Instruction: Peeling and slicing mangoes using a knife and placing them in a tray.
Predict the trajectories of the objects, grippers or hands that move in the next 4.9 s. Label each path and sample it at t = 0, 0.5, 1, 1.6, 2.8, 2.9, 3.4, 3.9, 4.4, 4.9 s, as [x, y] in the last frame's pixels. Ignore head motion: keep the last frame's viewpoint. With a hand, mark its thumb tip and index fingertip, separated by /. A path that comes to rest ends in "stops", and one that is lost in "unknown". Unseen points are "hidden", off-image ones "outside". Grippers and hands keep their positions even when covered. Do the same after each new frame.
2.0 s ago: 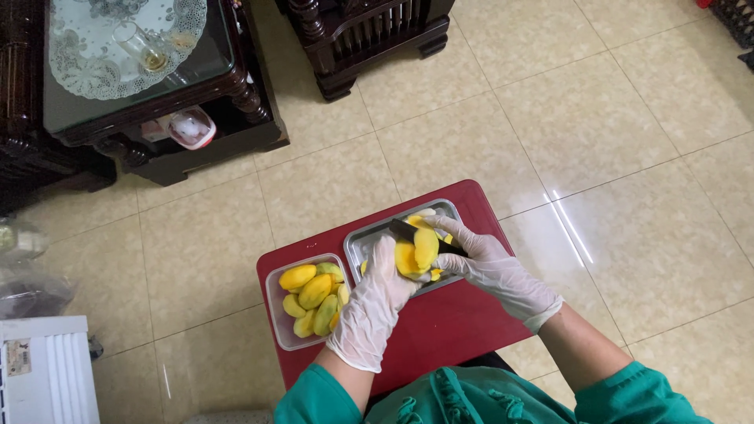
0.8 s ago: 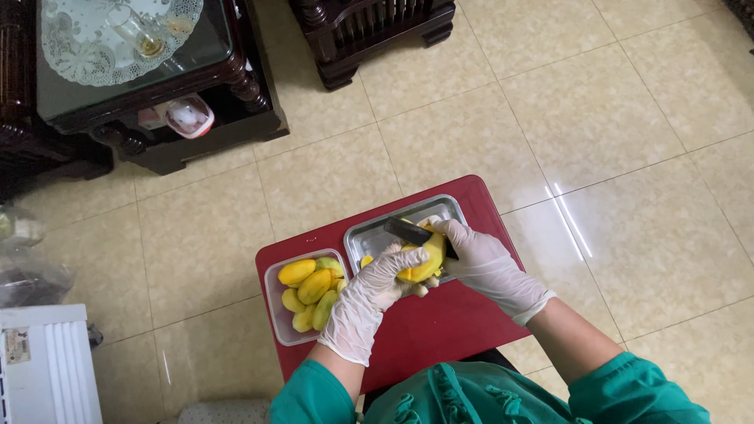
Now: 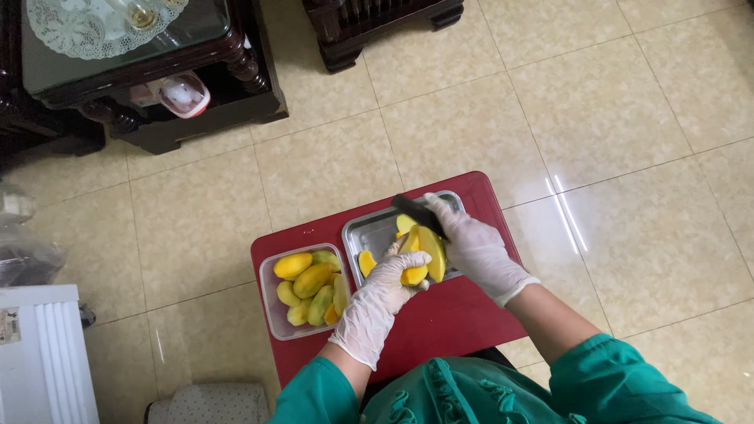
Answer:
dark kitchen knife: [441, 226] [466, 263] [467, 247] [465, 255] [417, 283] [417, 284] [420, 283] [425, 281] [433, 264] [427, 262]
peeled mango: [415, 259] [413, 260] [393, 244] [390, 226] [390, 250] [391, 248] [397, 245] [399, 247] [410, 244] [403, 250]
mango slice: [434, 252] [439, 250] [454, 252] hidden hidden hidden hidden hidden hidden hidden
left hand: [433, 255]/[412, 232] [419, 243]/[412, 236] [378, 228]/[394, 225] [380, 206]/[370, 184] [376, 205]/[388, 223] [379, 206]/[391, 226] [379, 196]/[387, 205] [377, 207]/[390, 209] [358, 202]/[396, 187] [432, 249]/[409, 207]
right hand: [444, 243]/[425, 201] [438, 240]/[438, 222] [453, 251]/[455, 232] [463, 229]/[443, 204] [402, 297]/[401, 238] [397, 297]/[395, 234] [399, 278]/[396, 218] [392, 277]/[392, 211] [403, 276]/[400, 204] [402, 278]/[400, 210]

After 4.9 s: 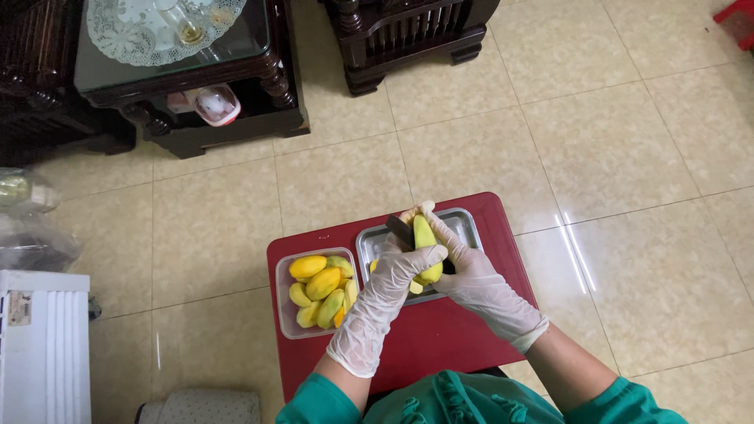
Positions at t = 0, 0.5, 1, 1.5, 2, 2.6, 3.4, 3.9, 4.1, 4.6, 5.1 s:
dark kitchen knife: [445, 261] [443, 259] [443, 256] [443, 252] [451, 254] [470, 277] [472, 260] [476, 250] [472, 268] [435, 276] [428, 271]
peeled mango: [424, 249] [420, 250] [417, 252] [415, 254] [426, 260] [418, 254] [393, 252] [385, 241] [384, 232] [392, 225] [390, 226]
mango slice: hidden hidden hidden hidden hidden [429, 244] [458, 266] [455, 260] hidden hidden hidden
left hand: [453, 247]/[431, 210] [450, 240]/[439, 211] [439, 242]/[432, 218] [434, 244]/[434, 227] [453, 266]/[443, 252] [444, 264]/[425, 231] [384, 233]/[391, 218] [369, 218]/[376, 205] [365, 208]/[373, 193] [368, 194]/[381, 176] [367, 199]/[382, 179]
right hand: [421, 276]/[423, 212] [430, 277]/[423, 217] [422, 270]/[418, 214] [428, 265]/[425, 217] [438, 269]/[433, 222] [439, 248]/[440, 225] [454, 255]/[463, 238] [458, 225]/[469, 210] [452, 247]/[441, 203] [413, 296]/[411, 230] [407, 291]/[408, 234]

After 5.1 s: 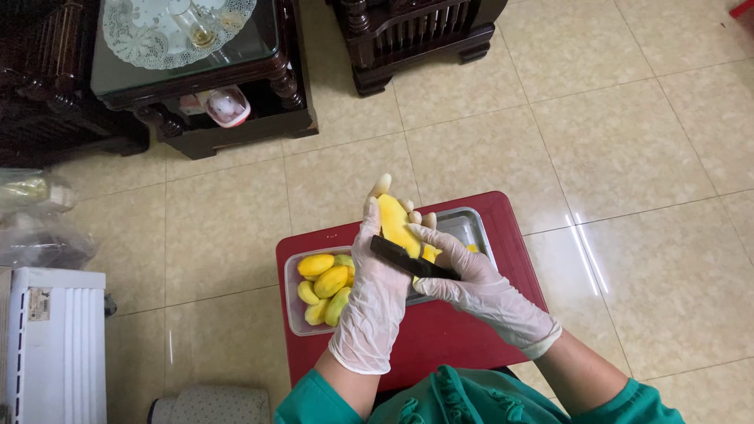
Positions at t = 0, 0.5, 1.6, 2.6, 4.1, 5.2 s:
dark kitchen knife: [435, 272] [429, 263] [447, 264] [459, 238] [475, 268] [471, 290]
peeled mango: [397, 227] [405, 228] [417, 229] [441, 273] [407, 268] [365, 267]
left hand: [374, 200]/[389, 181] [376, 204]/[396, 186] [441, 249]/[414, 193] [452, 247]/[446, 221] [403, 246]/[402, 232] [358, 249]/[374, 250]
right hand: [414, 292]/[415, 235] [408, 278]/[409, 222] [425, 282]/[423, 216] [433, 259]/[430, 209] [459, 260]/[466, 235] [452, 280]/[447, 257]

